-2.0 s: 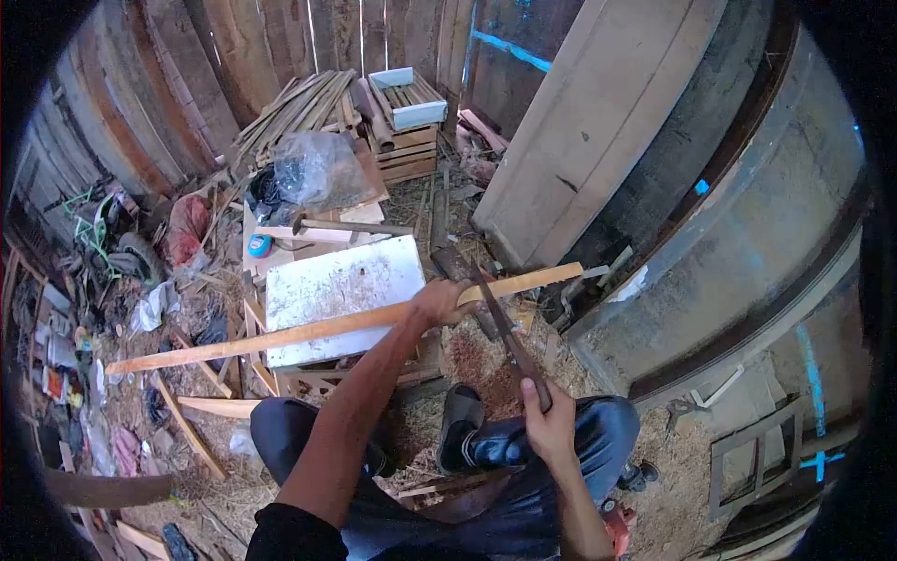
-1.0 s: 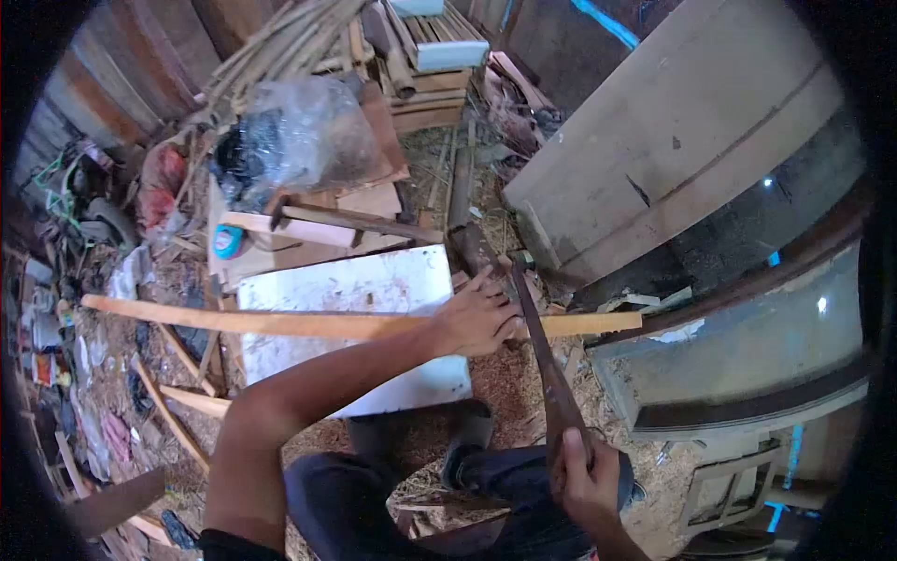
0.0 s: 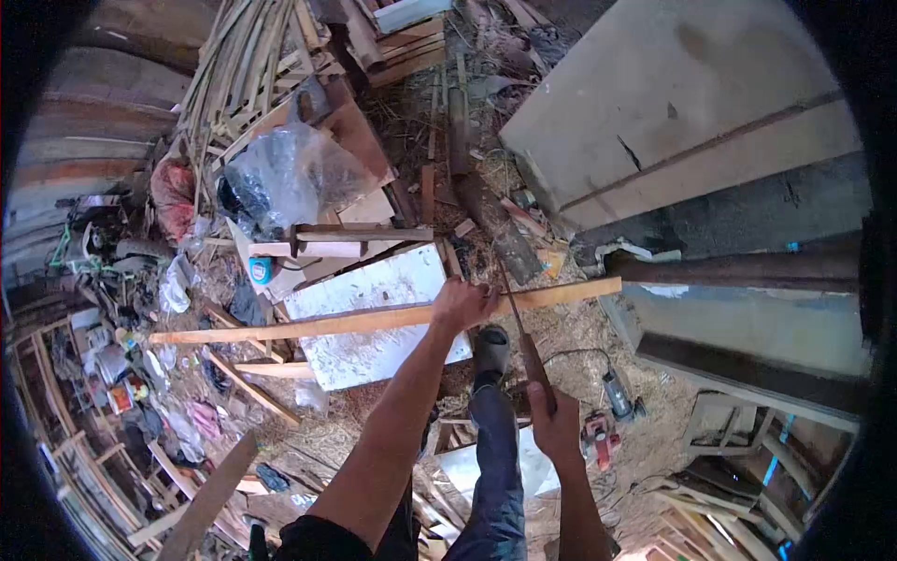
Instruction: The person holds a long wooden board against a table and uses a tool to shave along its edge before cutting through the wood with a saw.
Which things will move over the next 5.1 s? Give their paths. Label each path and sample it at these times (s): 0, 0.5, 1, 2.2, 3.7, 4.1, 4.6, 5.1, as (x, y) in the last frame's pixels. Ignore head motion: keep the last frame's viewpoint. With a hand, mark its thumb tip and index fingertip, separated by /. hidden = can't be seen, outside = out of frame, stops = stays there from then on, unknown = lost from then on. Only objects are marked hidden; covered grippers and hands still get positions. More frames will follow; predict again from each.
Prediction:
long wooden board: (392, 318) (401, 321) (402, 320) (424, 317) stops
hand saw with wooden handle: (523, 334) (525, 329) (529, 329) (530, 332) (513, 284) (535, 357) (514, 294) (514, 316)
left hand: (495, 294)/(477, 301) (497, 293)/(481, 299) (497, 289)/(480, 300) (492, 279)/(481, 292) (496, 273)/(484, 287) (493, 279)/(484, 284) (497, 280)/(485, 288) (494, 283)/(483, 291)
right hand: (534, 386)/(536, 399) (541, 381)/(543, 404) (541, 382)/(545, 393) (538, 375)/(537, 400) (512, 308)/(516, 332) (541, 415)/(537, 445) (513, 324)/(516, 348) (512, 363)/(516, 361)

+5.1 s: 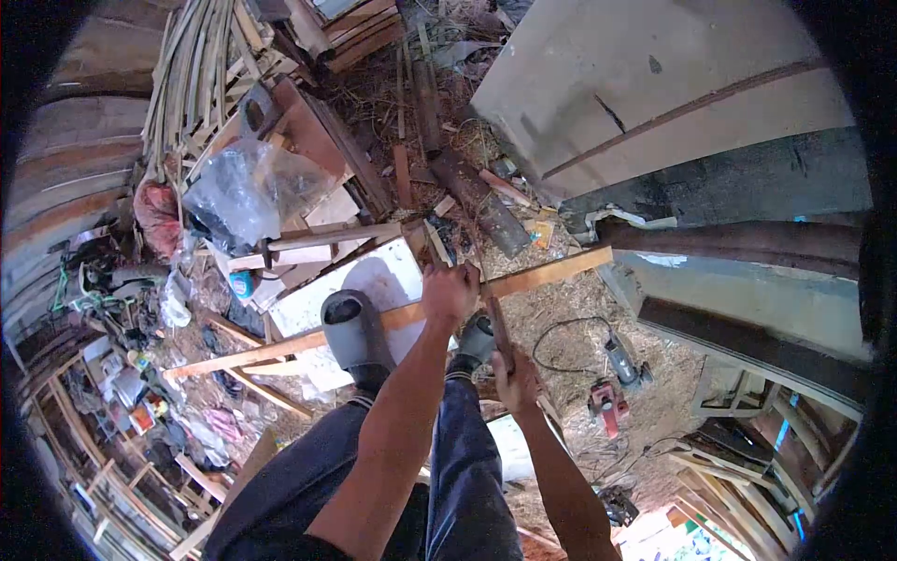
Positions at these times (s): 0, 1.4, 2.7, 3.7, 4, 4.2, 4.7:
long wooden board: (399, 317) (394, 297) stops
hand saw with wooden handle: (493, 306) (497, 307) (489, 287) (500, 321) (476, 261) (482, 263) (487, 285)
left hand: (470, 271)/(461, 279) (453, 246)/(446, 252) (457, 237)/(450, 254) (453, 236)/(448, 259) (453, 243)/(446, 256) (457, 240)/(451, 253) (453, 238)/(445, 260)
right hand: (494, 357)/(500, 351) (511, 367)/(514, 362) (495, 335)/(504, 327) (518, 381)/(530, 359) (487, 304)/(496, 326) (502, 304)/(508, 326) (498, 332)/(502, 334)

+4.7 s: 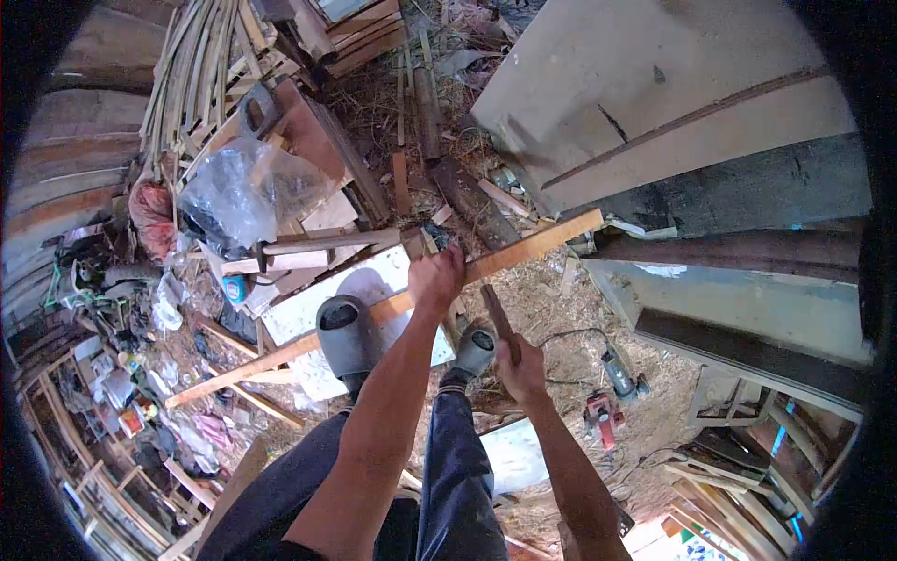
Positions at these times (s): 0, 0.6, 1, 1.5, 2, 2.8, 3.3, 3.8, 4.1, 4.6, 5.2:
hand saw with wooden handle: (488, 295) (479, 252) (481, 282) (509, 286) (517, 337) (494, 307) (488, 299) (485, 286) (479, 277) (496, 305) (491, 318)
left hand: (453, 247)/(444, 269) (454, 248)/(445, 267) (456, 254)/(449, 272) (464, 257)/(453, 267) (460, 265)/(451, 277) (460, 262)/(449, 282) (462, 269)/(449, 279) (461, 272)/(446, 278) (461, 260)/(447, 282) stops
right hand: (499, 343)/(502, 345) (478, 257)/(493, 281) (495, 345)/(508, 324) (523, 354)/(526, 360) (539, 413)/(545, 426) (509, 367)/(514, 385) (506, 349)/(510, 386) (495, 318)/(501, 343) (503, 326)/(497, 322) (509, 354)/(516, 372) (511, 371)/(516, 395)

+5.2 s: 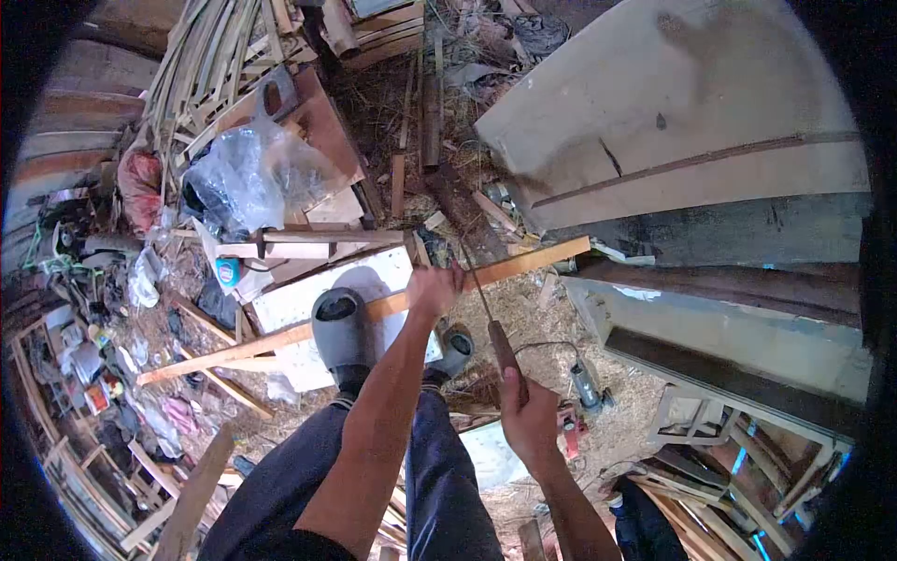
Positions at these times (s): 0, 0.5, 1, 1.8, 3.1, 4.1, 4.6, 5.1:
hand saw with wooden handle: (493, 323) (470, 267) (482, 309) (488, 303) (481, 304) (503, 323) (476, 262) (478, 304)
right hand: (510, 370)/(510, 393) (480, 293)/(487, 317) (486, 348)/(487, 347) (488, 349)/(496, 365) (482, 345)/(486, 356) (525, 362)/(523, 386) (490, 286)/(500, 319) (485, 347)/(486, 343)

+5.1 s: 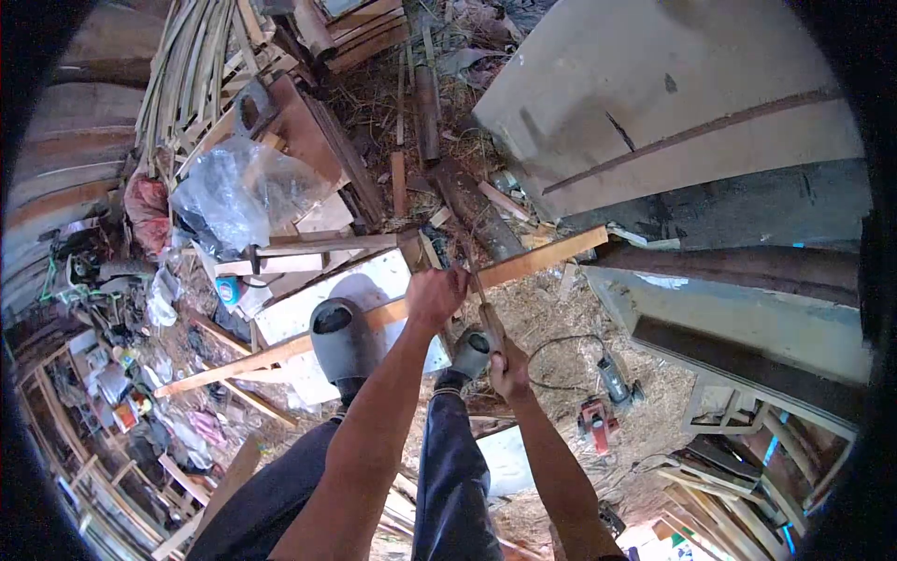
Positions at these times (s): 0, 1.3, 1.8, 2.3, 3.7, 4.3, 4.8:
hand saw with wooden handle: (485, 306) (496, 326) (491, 316) (499, 342) (476, 282) (496, 335) (490, 324)
right hand: (494, 353)/(496, 347) (511, 377)/(518, 398) (496, 377)/(500, 376) (508, 403)/(508, 380) (483, 321)/(493, 360) (498, 389)/(503, 374) (504, 370)/(512, 355)

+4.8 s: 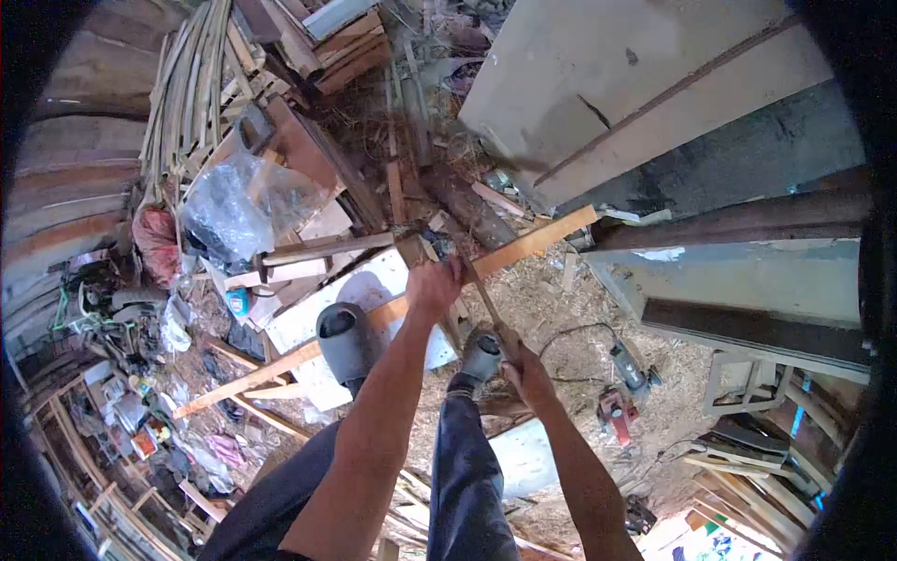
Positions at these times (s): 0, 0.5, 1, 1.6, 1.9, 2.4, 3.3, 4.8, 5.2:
hand saw with wooden handle: (493, 314) (491, 313) (470, 267) (483, 284) (481, 281) (483, 291) (504, 342) (509, 325) (501, 297)
left hand: (457, 259)/(444, 280) (455, 261)/(446, 284) (454, 258)/(446, 281) (460, 261)/(450, 283) (457, 260)/(446, 283) (463, 267)/(449, 280) (457, 265)/(447, 288) (477, 293)/(467, 284) (480, 282)/(464, 274)
right hand: (511, 359)/(518, 343) (501, 398)/(523, 374) (499, 310)/(507, 349) (495, 330)/(497, 340) (499, 328)/(501, 342) (492, 336)/(498, 351) (527, 420)/(532, 438) (535, 394)/(537, 408) (526, 360)/(530, 382)

